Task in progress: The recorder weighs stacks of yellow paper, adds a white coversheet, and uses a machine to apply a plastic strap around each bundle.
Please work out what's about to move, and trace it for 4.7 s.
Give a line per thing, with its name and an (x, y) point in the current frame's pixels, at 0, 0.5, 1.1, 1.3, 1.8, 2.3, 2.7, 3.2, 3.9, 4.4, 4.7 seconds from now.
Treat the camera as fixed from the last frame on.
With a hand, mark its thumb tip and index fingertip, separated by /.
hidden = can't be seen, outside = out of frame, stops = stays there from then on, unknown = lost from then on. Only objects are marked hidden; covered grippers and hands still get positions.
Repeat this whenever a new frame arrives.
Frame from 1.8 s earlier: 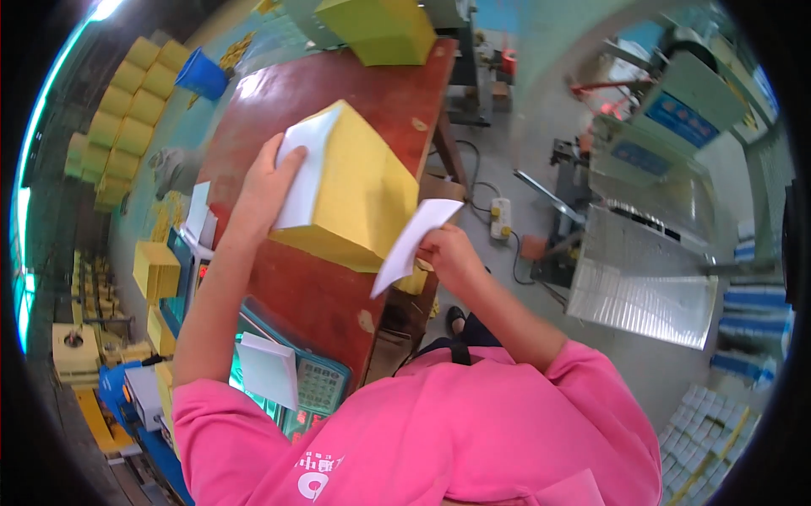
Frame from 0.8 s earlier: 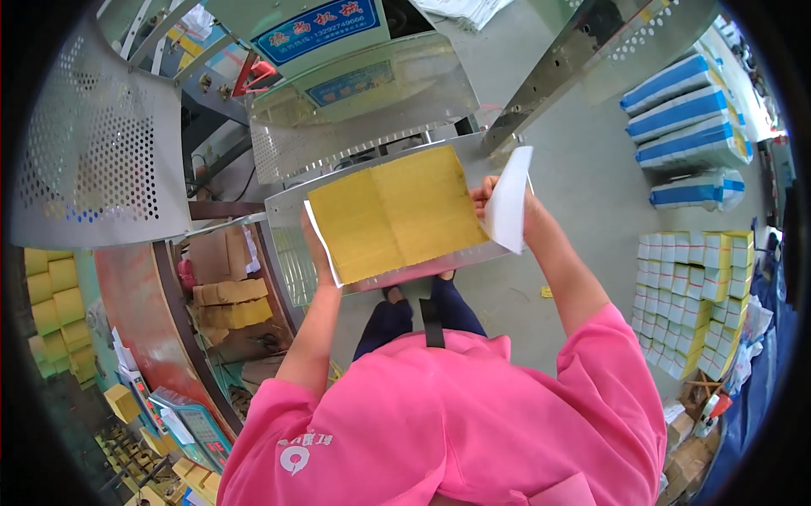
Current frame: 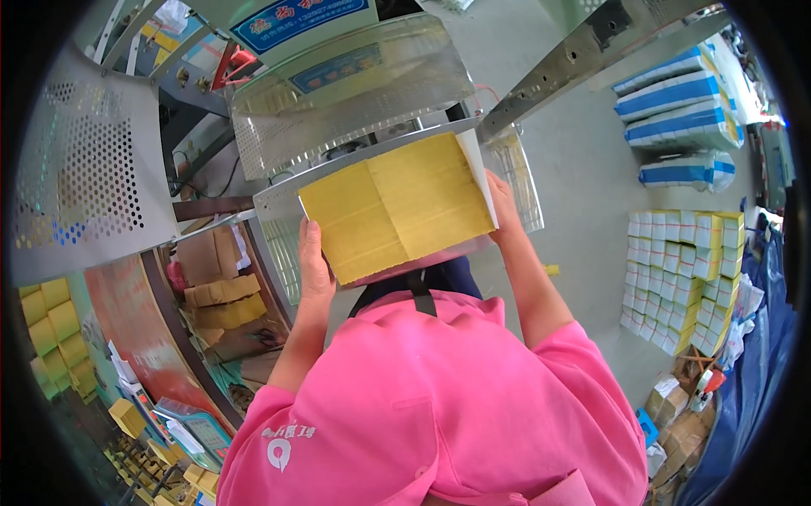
stack of yellow paper: (397, 206) (392, 206) (393, 209) (391, 210) (397, 147) (396, 126) (399, 123) (401, 123) (402, 117) (403, 196) (402, 200)
white cover sheet: (478, 175) (455, 156) hidden hidden hidden hidden hidden hidden hidden (464, 155) hidden
left hand: (311, 223)/(325, 209) (305, 223)/(329, 207) (306, 225)/(331, 213) (308, 222)/(333, 209) (306, 159)/(333, 142) (320, 129)/(337, 123) (333, 134)/(342, 123) (343, 132)/(353, 127) (348, 119)/(358, 119) (344, 215)/(345, 229) (325, 196)/(343, 196)
right hand: (477, 173)/(464, 171) (463, 177)/(452, 161) (471, 167)/(452, 164) (467, 174)/(450, 167) (478, 108)/(453, 104) (474, 107)/(461, 96) (468, 104)/(455, 95) (474, 99)/(459, 93) (465, 104)/(449, 105) (470, 175)/(474, 171) (471, 163)/(458, 171)

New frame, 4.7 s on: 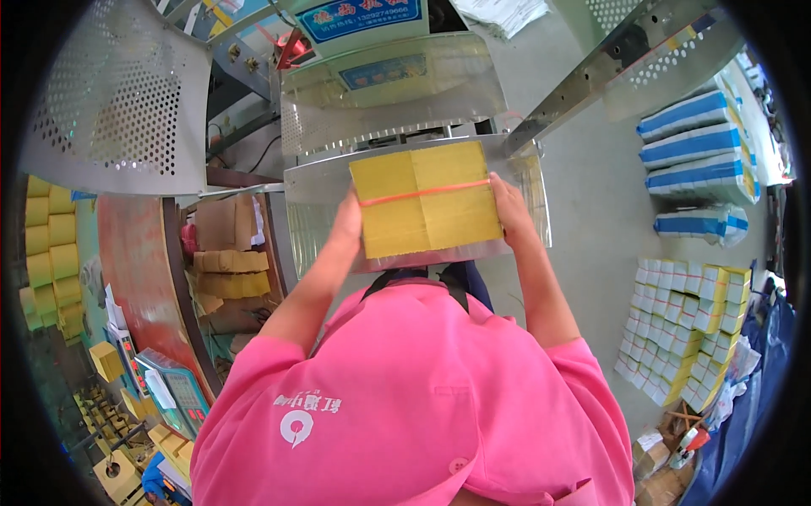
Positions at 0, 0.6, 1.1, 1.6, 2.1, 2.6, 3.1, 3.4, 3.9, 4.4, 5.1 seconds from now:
stack of yellow paper: (424, 199) (430, 203) (437, 202) (434, 210) (586, 353) (632, 369) (670, 369) (684, 359) (690, 345) (697, 341) (697, 341)
left hand: (355, 181)/(370, 186) (365, 203)/(350, 163) (320, 174)/(324, 150) (363, 200)/(381, 191) (599, 329)/(592, 326) (660, 339)/(649, 342) (680, 344)/(674, 352) (684, 340)/(680, 346) (686, 336)/(681, 342) (693, 324)/(680, 323) (665, 333)/(653, 323)
right hand: (493, 175)/(481, 182) (522, 184)/(530, 154) (544, 196)/(548, 166) (520, 223)/(510, 200) (595, 370)/(585, 354) (630, 391)/(621, 379) (675, 387)/(669, 379) (694, 365)/(685, 362) (700, 342)/(692, 341) (701, 353)/(698, 348) (664, 365)/(662, 366)

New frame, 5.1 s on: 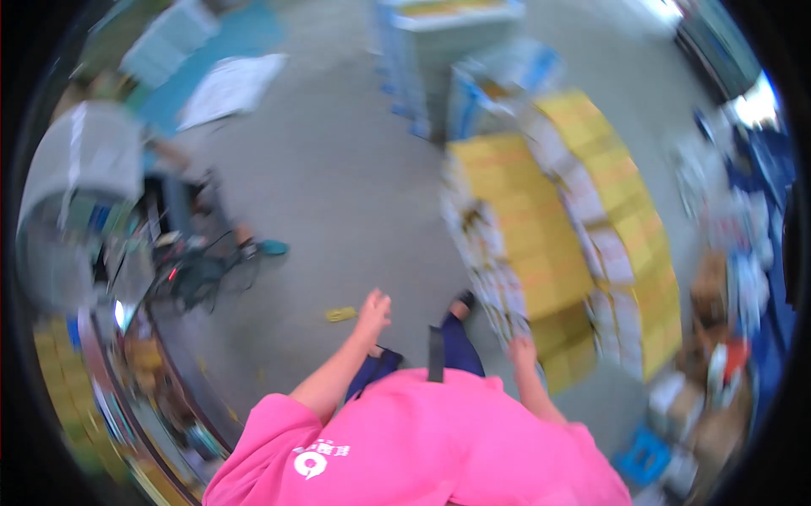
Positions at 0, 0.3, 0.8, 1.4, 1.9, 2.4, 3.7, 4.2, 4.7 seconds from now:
left hand: (394, 298)/(384, 291) (313, 355)/(319, 354) (268, 418)/(277, 415) (251, 422)/(258, 416) (126, 423)/(127, 418) (102, 391)/(104, 390) stops
right hand: (517, 339)/(515, 341) (436, 326)/(435, 325) (285, 305)/(285, 301) (222, 309)/(221, 307) (167, 357)/(171, 357) (102, 373)/(101, 372) (105, 386)/(101, 387) stops

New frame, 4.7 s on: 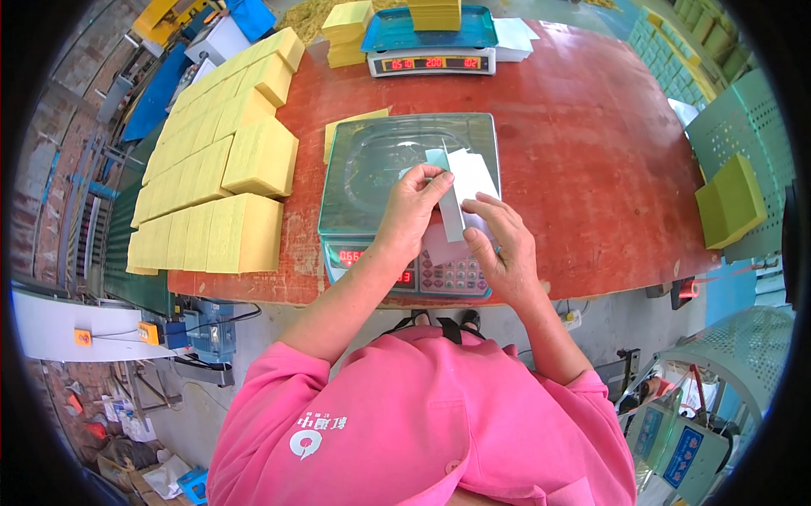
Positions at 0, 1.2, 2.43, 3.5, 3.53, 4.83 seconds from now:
stack of yellow paper: (730, 202) (730, 202) (730, 202) (706, 194) (704, 198) (628, 227)
white cover sheet: (445, 192) (443, 189) (754, 168) (724, 162) (724, 167) (639, 202)
white cover sheet: (463, 190) (466, 181) (647, 230) (688, 228) (689, 230) (589, 300)
left hand: (449, 173)/(448, 176) (423, 191)/(422, 169) (744, 158)/(742, 162) (714, 127)/(710, 137) (710, 135)/(707, 145) (666, 155)/(653, 158)
right hand: (467, 231)/(470, 206) (473, 197)/(478, 194) (658, 250)/(659, 250) (698, 260)/(699, 258) (699, 259)/(699, 257) (605, 327)/(608, 322)

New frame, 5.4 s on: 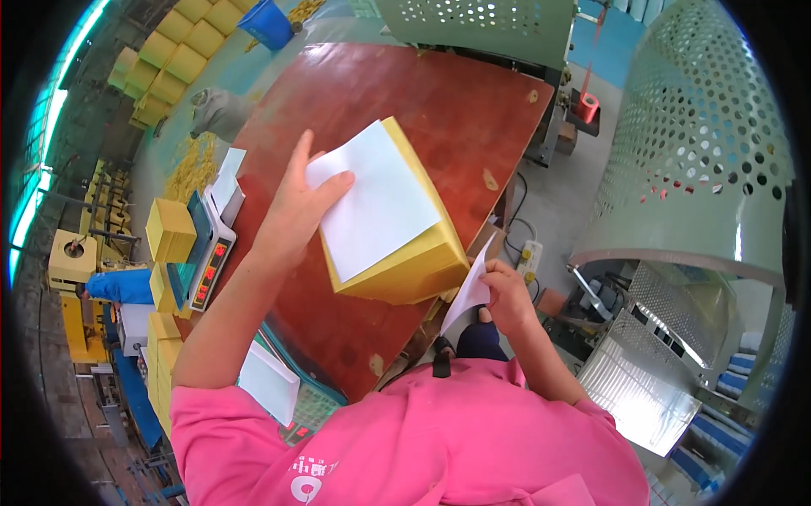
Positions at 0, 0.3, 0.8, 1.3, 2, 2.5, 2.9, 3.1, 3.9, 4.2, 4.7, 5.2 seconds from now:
stack of yellow paper: (399, 228) (381, 214) (356, 225) (388, 236) (385, 237) (385, 237) (380, 236) (379, 237) (430, 314) (504, 380) (653, 392) (676, 384)
white cover sheet: (371, 200) (332, 210) (299, 278) (324, 296) hidden hidden hidden hidden hidden hidden hidden hidden
white cover sheet: (469, 286) (461, 276) (448, 236) (485, 184) (454, 185) (450, 182) (466, 200) (473, 209) (510, 254) (579, 354) hidden hidden
left hand: (351, 174)/(321, 147) (313, 192)/(278, 168) (302, 248)/(311, 227) (307, 266)/(325, 255) (300, 277)/(325, 260) (305, 267)/(322, 252) (305, 266)/(324, 253) (305, 266)/(324, 253) (349, 311)/(371, 301) (432, 354)/(454, 348) (633, 373)/(635, 371) (670, 358)/(667, 358)
right hand: (485, 275)/(480, 270) (480, 269)/(475, 266) (473, 211)/(470, 211) (487, 189)/(477, 186) (474, 204)/(456, 193) (450, 199)/(443, 191) (458, 188)/(440, 193) (449, 191)/(440, 191) (516, 301)/(504, 286) (566, 392)/(561, 375) (685, 408)/(683, 396) (700, 404)/(695, 397)

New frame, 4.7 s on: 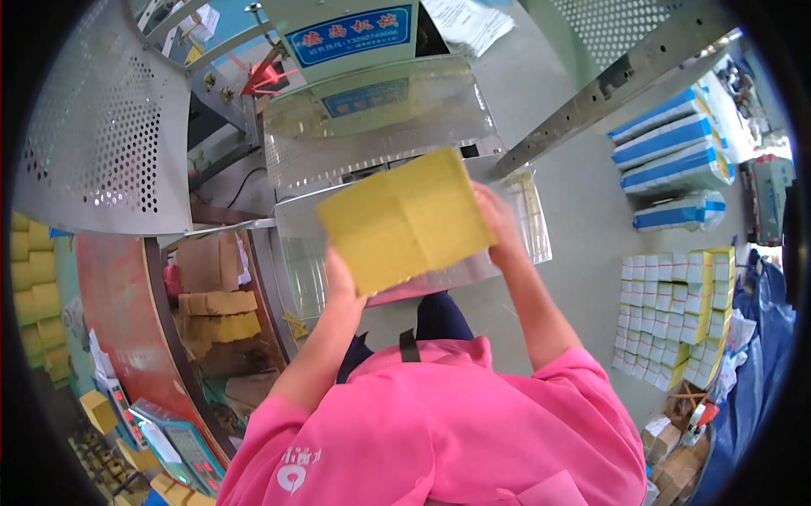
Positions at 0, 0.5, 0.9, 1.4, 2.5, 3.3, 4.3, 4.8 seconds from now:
stack of yellow paper: (405, 221) (454, 186) (461, 183) (455, 182) stops
left hand: (334, 233)/(354, 227) (378, 179)/(399, 179) (405, 177)/(392, 169) (428, 179)/(377, 159) (431, 187)/(368, 154) (426, 188)/(362, 159) stops
right hand: (476, 196)/(461, 189) (524, 173)/(510, 172) (550, 178)/(543, 164) (471, 147)/(463, 118) (444, 145)/(428, 131) (437, 158)/(432, 149) (427, 172)/(433, 163) (432, 185)/(441, 181)

